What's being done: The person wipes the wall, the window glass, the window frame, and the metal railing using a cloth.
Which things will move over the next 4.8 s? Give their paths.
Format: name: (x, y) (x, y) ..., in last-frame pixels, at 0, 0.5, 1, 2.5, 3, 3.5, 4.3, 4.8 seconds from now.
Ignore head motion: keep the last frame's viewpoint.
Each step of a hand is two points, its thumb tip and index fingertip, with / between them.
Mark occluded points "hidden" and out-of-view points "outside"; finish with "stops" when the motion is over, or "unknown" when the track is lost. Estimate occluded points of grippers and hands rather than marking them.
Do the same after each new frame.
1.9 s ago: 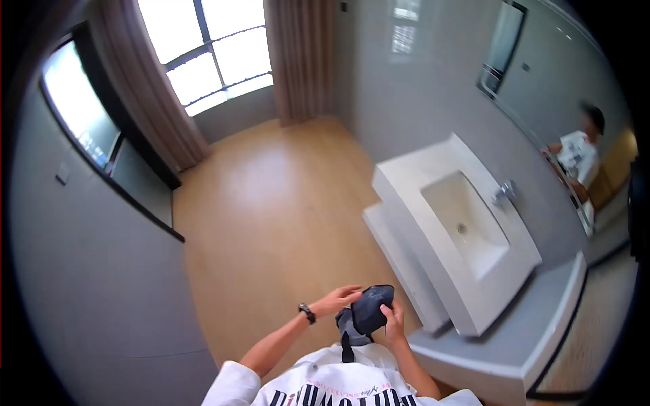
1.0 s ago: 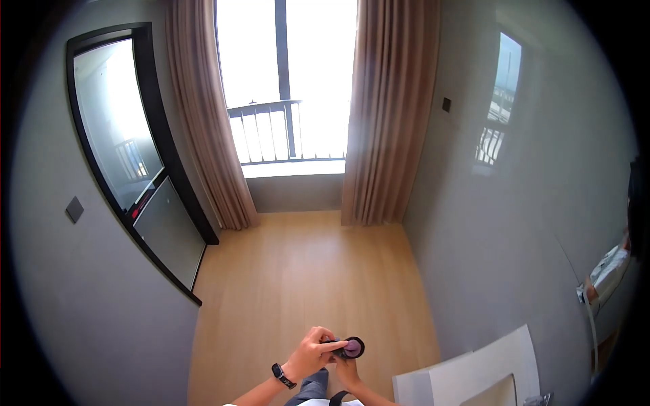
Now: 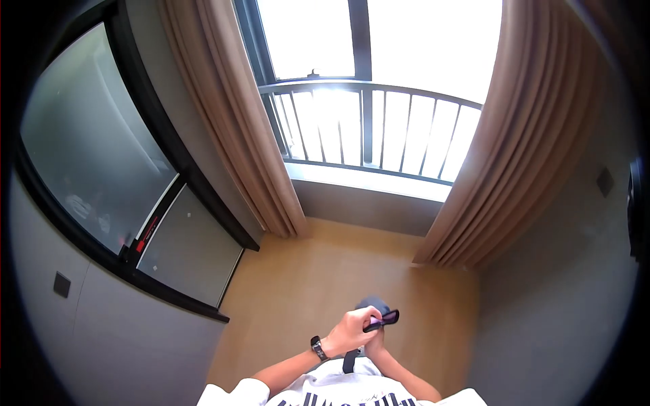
dark gray and purple cloth: (378, 314) (357, 204) (352, 136) (254, 88) (283, 86) (254, 76) (236, 82) (235, 85)
brown curtain: (234, 122) (234, 122) (234, 122) (210, 105) (209, 85) (202, 83) (216, 88) (235, 89)
white sheer curtain: hidden hidden hidden (209, 87) (210, 71) (205, 69) (209, 74) (222, 75)
left hand: (379, 327)/(380, 317) (364, 216)/(365, 208) (313, 135)/(314, 129) (235, 110)/(230, 105) (242, 95)/(238, 89) (235, 92)/(228, 85) (229, 97)/(226, 89) (231, 94)/(228, 90)
right hand: (364, 317)/(362, 315) (348, 222)/(346, 220) (349, 141)/(355, 130) (260, 90)/(258, 83) (287, 85)/(286, 80) (257, 71)/(259, 71) (236, 78)/(238, 80) (237, 78)/(238, 81)

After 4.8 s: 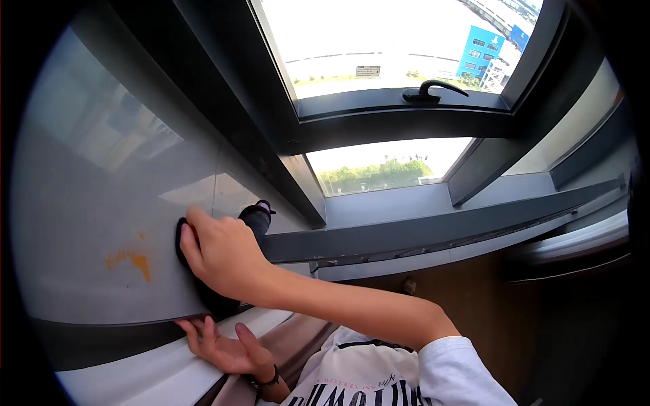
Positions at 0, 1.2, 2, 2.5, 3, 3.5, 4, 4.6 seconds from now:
dark gray and purple cloth: (208, 276) (428, 76) (430, 40) outside outside (395, 5) (369, 8) outside
brown curtain: (274, 355) (389, 301) hidden hidden hidden hidden hidden hidden
white sheer curtain: (162, 376) (287, 292) stops
left hand: (233, 327)/(202, 315) (367, 213)/(364, 199) (388, 196)/(382, 187) (388, 193)/(381, 190) (391, 198)/(384, 192) (389, 205)/(384, 197) (385, 213)/(380, 205) (395, 223)/(387, 220)
right hand: (185, 229)/(195, 229) (429, 79)/(427, 70) (421, 38)/(432, 44) outside outside outside/(368, 5) (323, 2)/(333, 2) outside

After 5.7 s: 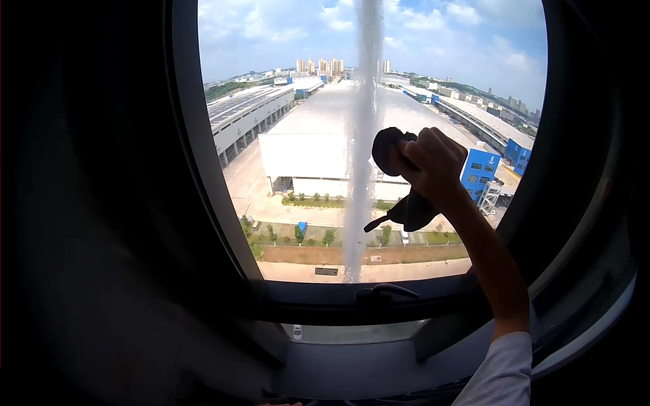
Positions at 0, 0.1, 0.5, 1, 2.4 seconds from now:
dark gray and purple cloth: (404, 178) (408, 137) (423, 165) (393, 223) (418, 143)
right hand: (392, 151)/(412, 158) (395, 92)/(419, 105) (412, 122)/(432, 135) (380, 203)/(399, 214) (393, 79)/(413, 89)

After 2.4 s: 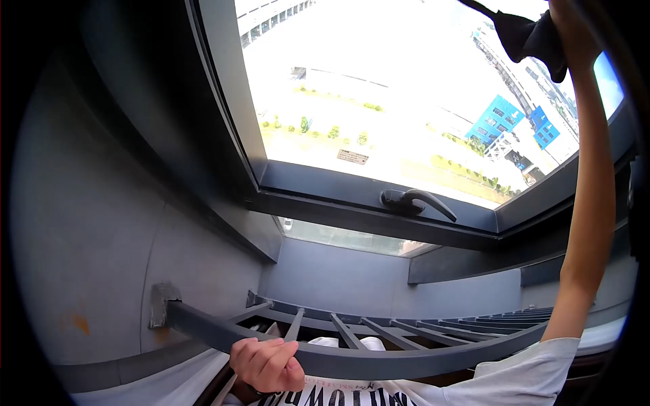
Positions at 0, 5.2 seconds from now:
dark gray and purple cloth: (533, 39) outside
left hand: (291, 358)/(291, 345) (285, 375)/(287, 368)

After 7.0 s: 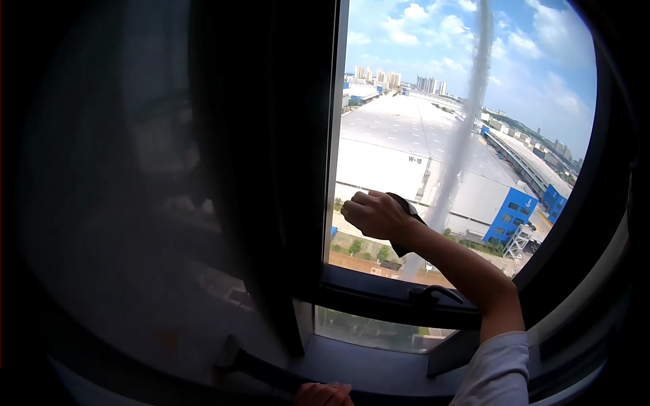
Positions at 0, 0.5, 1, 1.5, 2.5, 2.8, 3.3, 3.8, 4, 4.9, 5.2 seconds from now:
dark gray and purple cloth: (402, 218) (401, 205) (438, 221) (434, 207) (516, 208) (478, 174) (523, 156) (419, 217) (475, 145) (432, 220) (454, 134)
right hand: (344, 205)/(352, 203) (346, 184)/(351, 184) (389, 201)/(394, 202) (386, 183)/(389, 183) (501, 160)/(506, 165) (451, 123)/(454, 127) (518, 90)/(521, 98) (371, 195)/(378, 198) (445, 82)/(447, 86) (386, 210)/(396, 213) (415, 78)/(428, 93)

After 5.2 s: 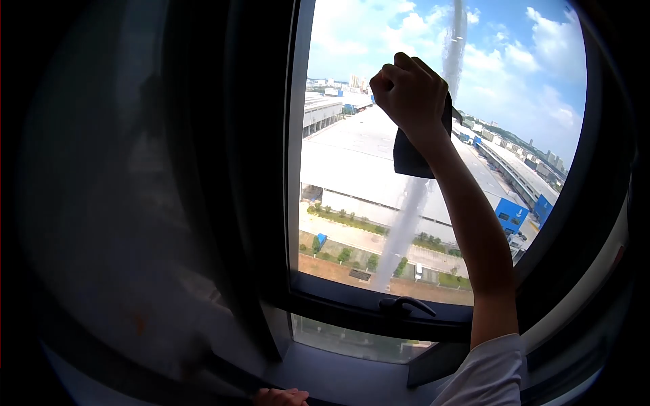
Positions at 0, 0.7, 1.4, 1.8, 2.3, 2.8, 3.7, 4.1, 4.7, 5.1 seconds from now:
dark gray and purple cloth: (416, 140) (426, 217) (510, 212) (378, 141) (500, 171) (393, 142) (512, 153) (337, 186) (494, 243) (349, 245)
right hand: (375, 83)/(388, 98) (408, 184)/(423, 190) (492, 220)/(508, 195) (364, 159)/(360, 128) (483, 190)/(494, 165) (374, 162)/(383, 127) (481, 158)/(505, 137) (320, 200)/(307, 177) (475, 255)/(482, 235) (339, 256)/(329, 245)

